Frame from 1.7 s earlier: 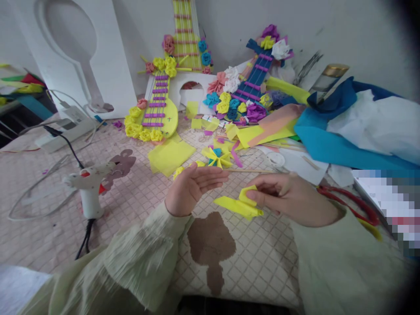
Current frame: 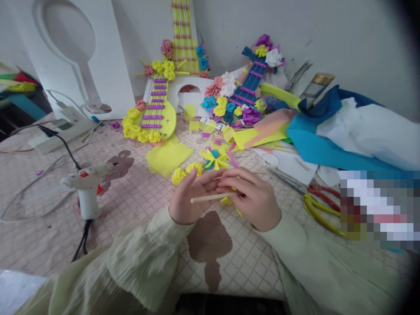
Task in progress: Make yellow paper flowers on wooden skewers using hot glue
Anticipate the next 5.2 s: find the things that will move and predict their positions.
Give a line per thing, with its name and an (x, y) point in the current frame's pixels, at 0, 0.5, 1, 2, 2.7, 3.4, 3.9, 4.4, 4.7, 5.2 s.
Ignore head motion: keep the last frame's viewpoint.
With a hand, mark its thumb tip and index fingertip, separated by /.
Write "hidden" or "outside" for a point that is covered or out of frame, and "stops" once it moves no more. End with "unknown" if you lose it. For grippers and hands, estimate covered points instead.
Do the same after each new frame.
folded yellow paper petal strip: (231, 200) (231, 200) (231, 200) (244, 207) (244, 217) (243, 228) (243, 226) (241, 235) (238, 231) (239, 212)
wooden stick: (218, 196) (225, 190) (259, 174) (326, 144) (279, 157) (259, 206) (254, 196) (273, 170) (282, 158) (257, 182)
left hand: (197, 166)/(227, 173) (200, 168)/(230, 174) (185, 166)/(196, 162) (230, 204)/(234, 200) (229, 205)/(234, 205) (234, 217)/(241, 216) (235, 216)/(240, 214) (237, 222)/(240, 222) (232, 220)/(238, 218) (228, 219)/(237, 217)

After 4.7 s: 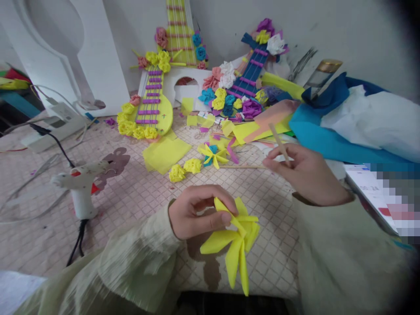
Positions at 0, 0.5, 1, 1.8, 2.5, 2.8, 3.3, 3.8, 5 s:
folded yellow paper petal strip: (236, 234) (237, 213) (228, 196) (223, 192) (224, 192) (227, 190) (225, 204) (221, 192) (221, 193)
wooden stick: (284, 152) (258, 178) (252, 178) (309, 145) (267, 168) (255, 170) (247, 180) (237, 182) (234, 180)
left hand: (231, 220)/(237, 217) (226, 219)/(236, 216) (236, 209)/(232, 183) (231, 196)/(226, 187) (231, 198)/(226, 189) (231, 202)/(229, 187) (234, 207)/(233, 200) (227, 193)/(229, 187) (225, 192)/(226, 179)
right hand: (265, 159)/(272, 164) (245, 196)/(241, 201) (235, 192)/(236, 197) (272, 157)/(270, 146) (254, 169)/(243, 167) (240, 186)/(242, 190) (236, 196)/(239, 202) (243, 184)/(244, 195) (242, 183)/(241, 186)

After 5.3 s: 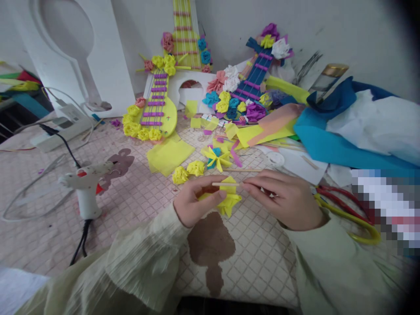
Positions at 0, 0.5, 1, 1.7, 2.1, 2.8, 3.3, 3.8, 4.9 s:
folded yellow paper petal strip: (227, 199) (226, 198) (223, 203) (224, 202) (222, 195) (226, 189) (225, 190) (227, 193) (226, 197)
wooden stick: (239, 185) (237, 185) (236, 187) (234, 188) (229, 172) (230, 172) (229, 173) (234, 174) (230, 179)
left hand: (227, 194)/(230, 182) (227, 192)/(231, 184) (226, 185)/(228, 189) (225, 188)/(229, 186) (223, 179)/(227, 175) (224, 178)/(227, 175) (221, 179)/(224, 175) (233, 187)/(231, 186) (227, 184)/(227, 179)
right hand: (246, 187)/(245, 188) (246, 189)/(245, 189) (241, 192)/(242, 192) (239, 191)/(237, 191) (230, 178)/(227, 177) (231, 176)/(227, 180) (229, 178)/(224, 177) (235, 177)/(231, 176) (232, 183)/(226, 185)

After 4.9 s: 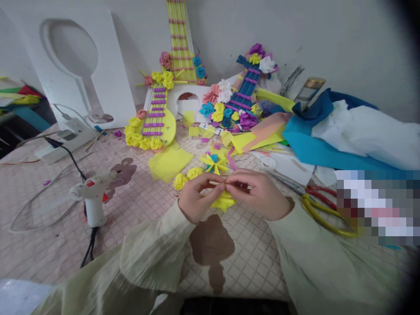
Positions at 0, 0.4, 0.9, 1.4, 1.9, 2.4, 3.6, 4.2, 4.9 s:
folded yellow paper petal strip: (224, 199) (224, 200) (225, 201) (225, 199) (223, 196) (220, 193) (216, 191) (216, 191) (221, 191)
left hand: (224, 188)/(224, 183) (222, 188)/(223, 186) (223, 190)/(224, 187) (221, 190)/(223, 187) (221, 190)/(223, 187) (220, 187)/(222, 185) (225, 194)/(225, 186) (222, 189)/(224, 186) (212, 184)/(217, 172)

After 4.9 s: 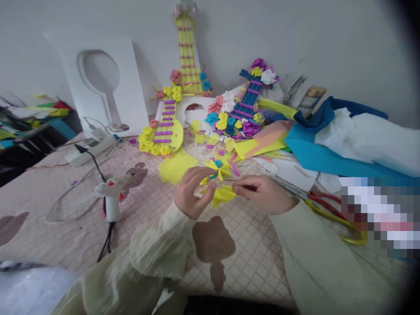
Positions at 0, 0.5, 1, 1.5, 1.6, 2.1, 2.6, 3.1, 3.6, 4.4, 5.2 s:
white hot glue gun: (113, 192) (113, 192) (106, 195) (197, 235) (205, 238) (210, 240) (211, 239) (210, 239) (213, 240) (216, 241) (214, 244)
left hand: (214, 185)/(218, 175) (101, 222)/(69, 213) (124, 201)/(124, 200) (194, 238)/(196, 225) (200, 239)/(202, 227) (201, 237)/(204, 229) (201, 235)/(206, 231) (201, 236)/(204, 232) (203, 237)/(207, 232) (207, 239)/(209, 237) (204, 241)/(208, 230)
right hand: (233, 188)/(230, 191) (235, 187)/(231, 187) (235, 185)/(232, 189) (232, 190)/(230, 196) stops

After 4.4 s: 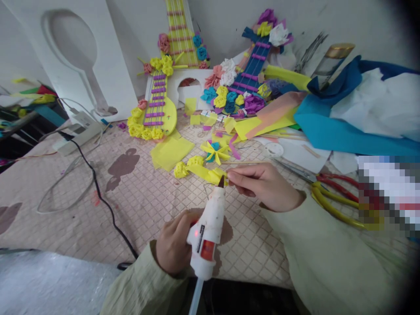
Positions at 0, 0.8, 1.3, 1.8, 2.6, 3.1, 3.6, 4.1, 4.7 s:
folded yellow paper petal strip: (210, 174) (210, 173) (210, 170) (210, 169) (218, 171) (215, 178) (212, 179) stops
wooden stick: (228, 173) (230, 174) (232, 170) (232, 168) (239, 164) (233, 171) (230, 172) (227, 174) (226, 177)
white hot glue gun: (208, 231) (205, 235) (136, 206) (95, 188) stops
right hand: (227, 175)/(223, 184) (228, 174)/(226, 184) (229, 171)/(226, 177) (231, 171)/(229, 180) (237, 167)/(238, 178) (231, 174)/(228, 180) (229, 175)/(224, 176) (227, 178)/(224, 176) (226, 180)/(226, 178)

